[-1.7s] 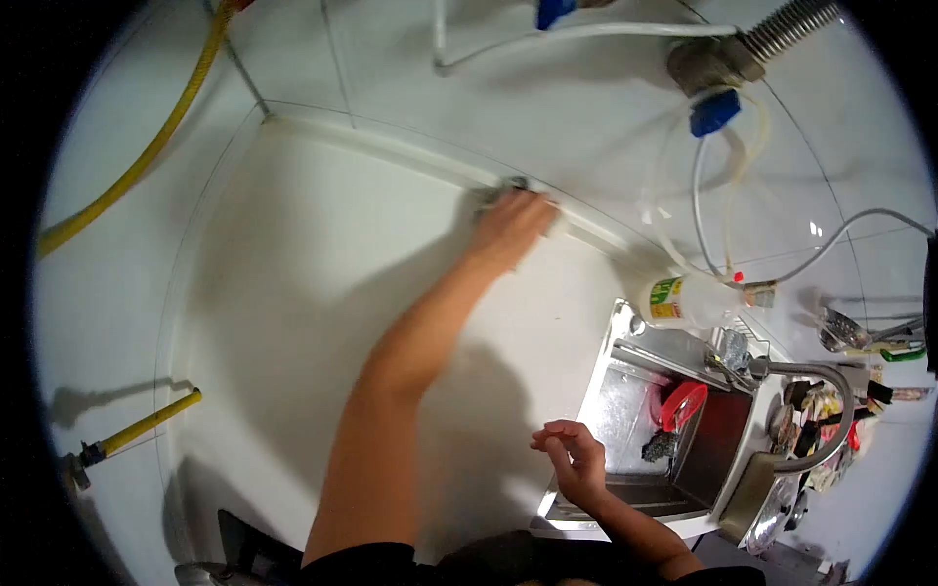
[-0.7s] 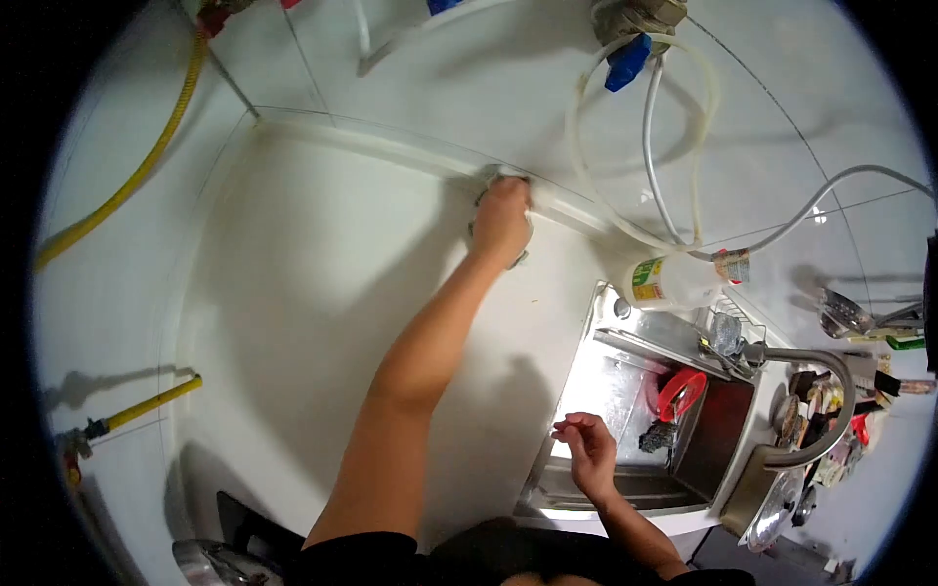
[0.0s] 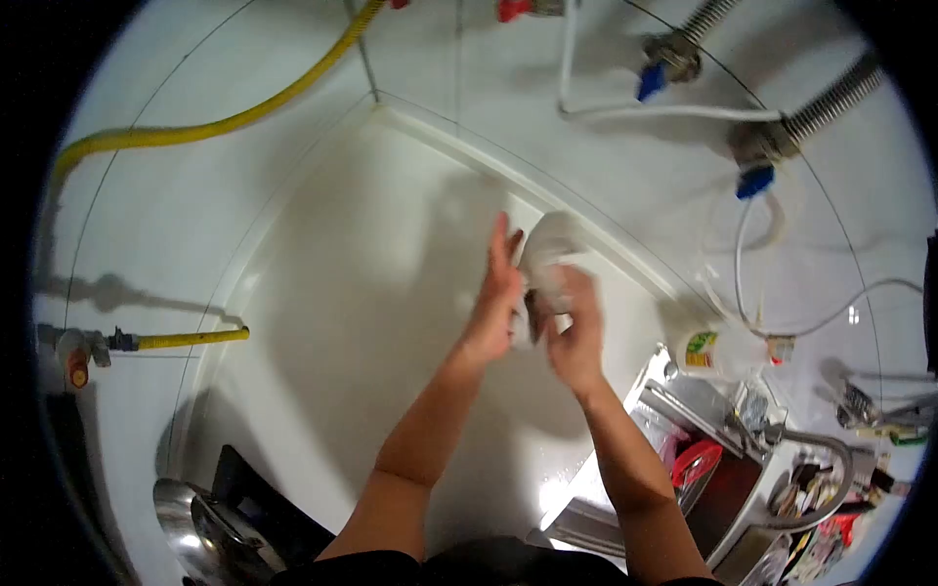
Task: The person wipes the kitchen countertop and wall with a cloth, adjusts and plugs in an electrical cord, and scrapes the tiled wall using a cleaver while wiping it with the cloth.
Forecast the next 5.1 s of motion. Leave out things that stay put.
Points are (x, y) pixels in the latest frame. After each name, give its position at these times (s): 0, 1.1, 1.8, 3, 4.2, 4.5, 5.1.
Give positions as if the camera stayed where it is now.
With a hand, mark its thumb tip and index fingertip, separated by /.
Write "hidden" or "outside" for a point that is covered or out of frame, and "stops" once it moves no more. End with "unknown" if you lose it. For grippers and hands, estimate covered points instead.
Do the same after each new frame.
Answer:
white cleaning cloth: (545, 264) (558, 133) (639, 160) (613, 134) (598, 151) (403, 78) (565, 172)
left hand: (526, 267)/(509, 225) (589, 178)/(562, 126) (651, 187)/(654, 153) (657, 171)/(649, 131) (614, 175)/(597, 135) (411, 74)/(385, 76) (586, 168)/(543, 170)
right hand: (541, 316)/(541, 277) (522, 327)/(522, 287) stops

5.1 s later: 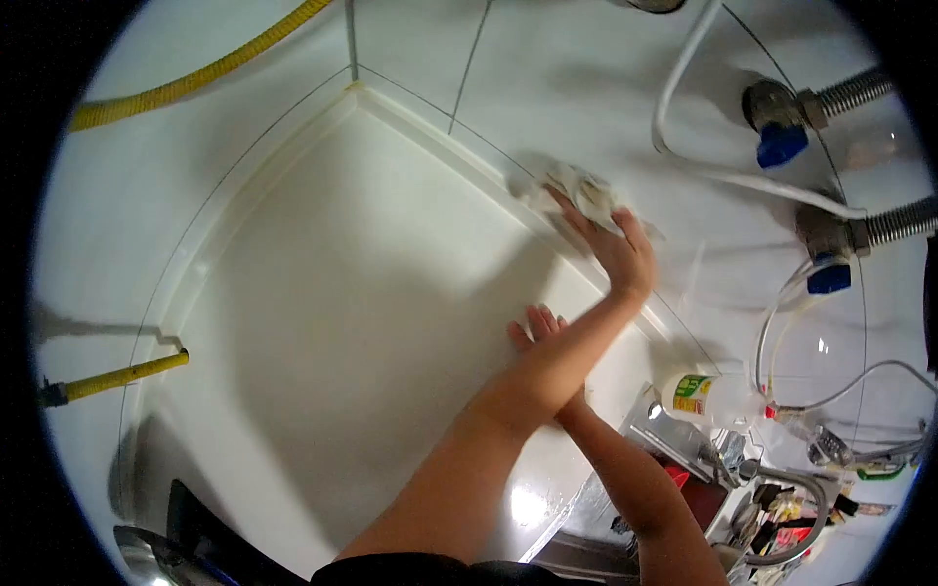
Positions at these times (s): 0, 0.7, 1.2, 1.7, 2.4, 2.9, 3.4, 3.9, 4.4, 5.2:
white cleaning cloth: (583, 198) (651, 278) (586, 171) (568, 201) (669, 285) (678, 287) (645, 257) (654, 283) (655, 278) (594, 235)
left hand: (610, 197)/(554, 190) (679, 279)/(630, 261) (647, 205)/(585, 175) (617, 223)/(585, 202) (656, 306)/(678, 272) (663, 308)/(684, 274) (657, 289)/(657, 248) (658, 315)/(660, 269) (658, 312)/(658, 263) (619, 257)/(601, 221)

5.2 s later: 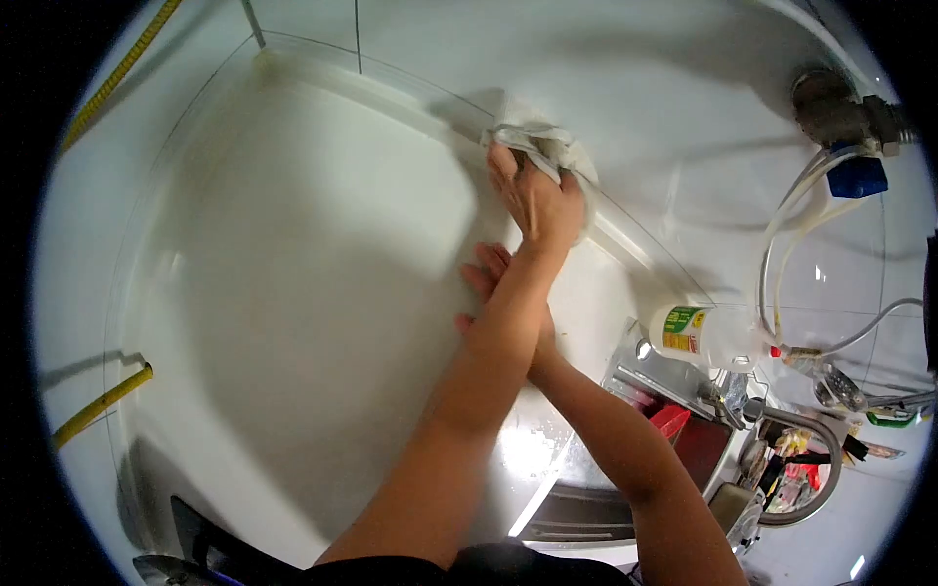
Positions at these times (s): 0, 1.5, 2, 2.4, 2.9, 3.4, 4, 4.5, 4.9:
white cleaning cloth: (539, 152) (645, 118) (645, 112) (707, 69) (747, 35) (693, 51) (648, 176) hidden hidden
left hand: (575, 175)/(545, 136) (656, 139)/(679, 78) (637, 167)/(662, 101) (735, 111)/(754, 41) (811, 116)/(832, 49) (743, 111)/(776, 65) (633, 217)/(670, 133) unknown

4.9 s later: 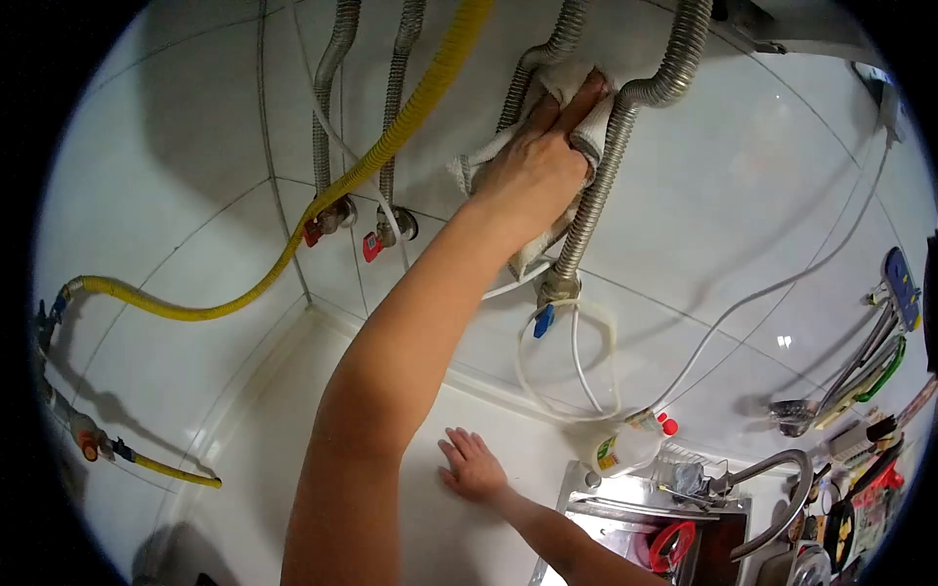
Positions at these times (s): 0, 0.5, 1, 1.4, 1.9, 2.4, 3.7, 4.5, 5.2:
white cleaning cloth: (550, 139) (542, 161) (592, 484) (732, 268) (671, 280) (640, 309) (638, 362) (671, 325) (657, 340)
coil of translucent tubing: (567, 359) (567, 359) (567, 359) (567, 359) (567, 359) (567, 359) (567, 359) (682, 227) (655, 307)
left hand: (563, 177)/(564, 173) (543, 207)/(545, 191) (602, 465)/(572, 280) (493, 491)/(483, 405) (326, 488)/(284, 461) (376, 493)/(356, 477) (556, 412)/(560, 405) (699, 123)/(683, 137) (653, 219)/(633, 207)
right hand: (444, 469)/(445, 441) (445, 472)/(444, 454) (646, 570)/(739, 476) (733, 274)/(765, 244) (634, 266)/(607, 228) (629, 310)/(595, 288) (631, 374)/(611, 357) (665, 345)/(649, 319) (651, 366)/(635, 341)

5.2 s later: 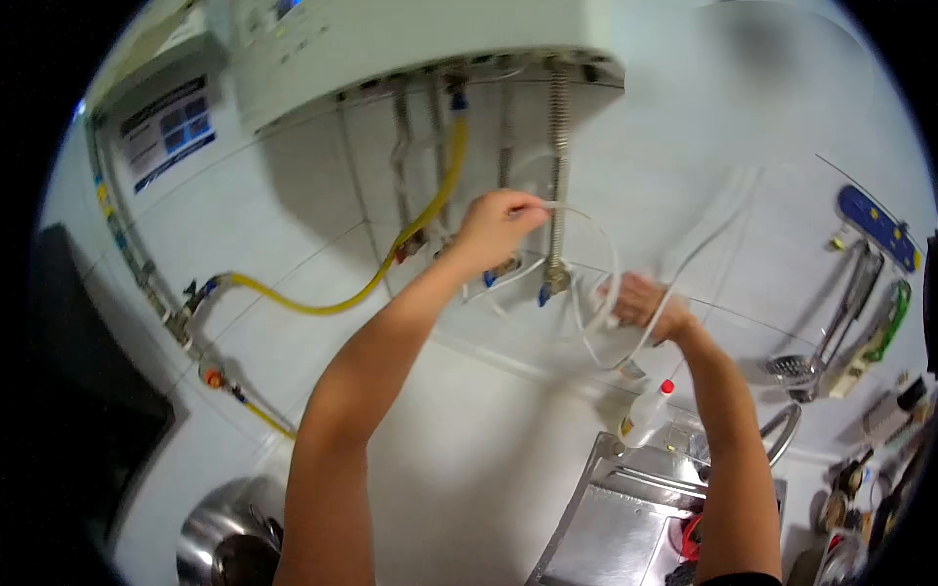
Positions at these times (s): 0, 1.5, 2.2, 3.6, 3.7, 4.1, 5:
white cleaning cloth: (627, 305) (557, 312) (557, 321) (592, 348) (579, 345) (572, 321) (545, 359)
coil of translucent tubing: (564, 261) (388, 290) (363, 251) (226, 318) stops
left hand: (542, 217)/(542, 213) (372, 259)/(372, 257) (337, 225)/(338, 222) (276, 266)/(266, 258) (361, 329)/(360, 312) (494, 455)/(488, 434) (512, 475)/(510, 455)
right hand: (627, 325)/(610, 306) (607, 321)/(590, 311) (609, 321)/(594, 309) (610, 338)/(592, 326) (607, 345)/(590, 337) (609, 319)/(587, 303) (547, 372)/(528, 361)

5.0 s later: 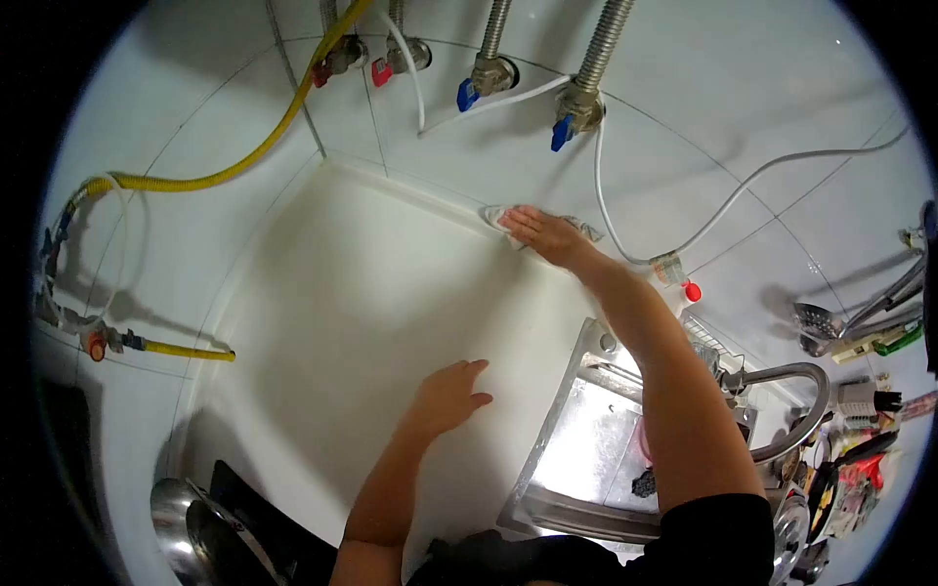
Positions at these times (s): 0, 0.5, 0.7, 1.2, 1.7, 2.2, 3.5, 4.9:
white cleaning cloth: (539, 227) (613, 256) (551, 254) (528, 355) (539, 370) stops
white power cord with tag: (664, 259) (664, 259) (664, 259) (594, 228) (638, 268) (732, 279) (845, 466) (460, 170)
left hand: (489, 393)/(483, 362) (653, 309)/(652, 230) (677, 311)/(673, 238) (596, 258)/(591, 225) (580, 276)/(625, 236) (472, 107)/(461, 99) (560, 55)/(567, 36) (401, 211)/(416, 209)
right hand: (527, 237)/(503, 221) (539, 265)/(535, 234) (535, 273)/(539, 243) (505, 330)/(498, 302) (592, 242)/(603, 208) (687, 232)/(683, 211) (849, 430)/(857, 427) unknown

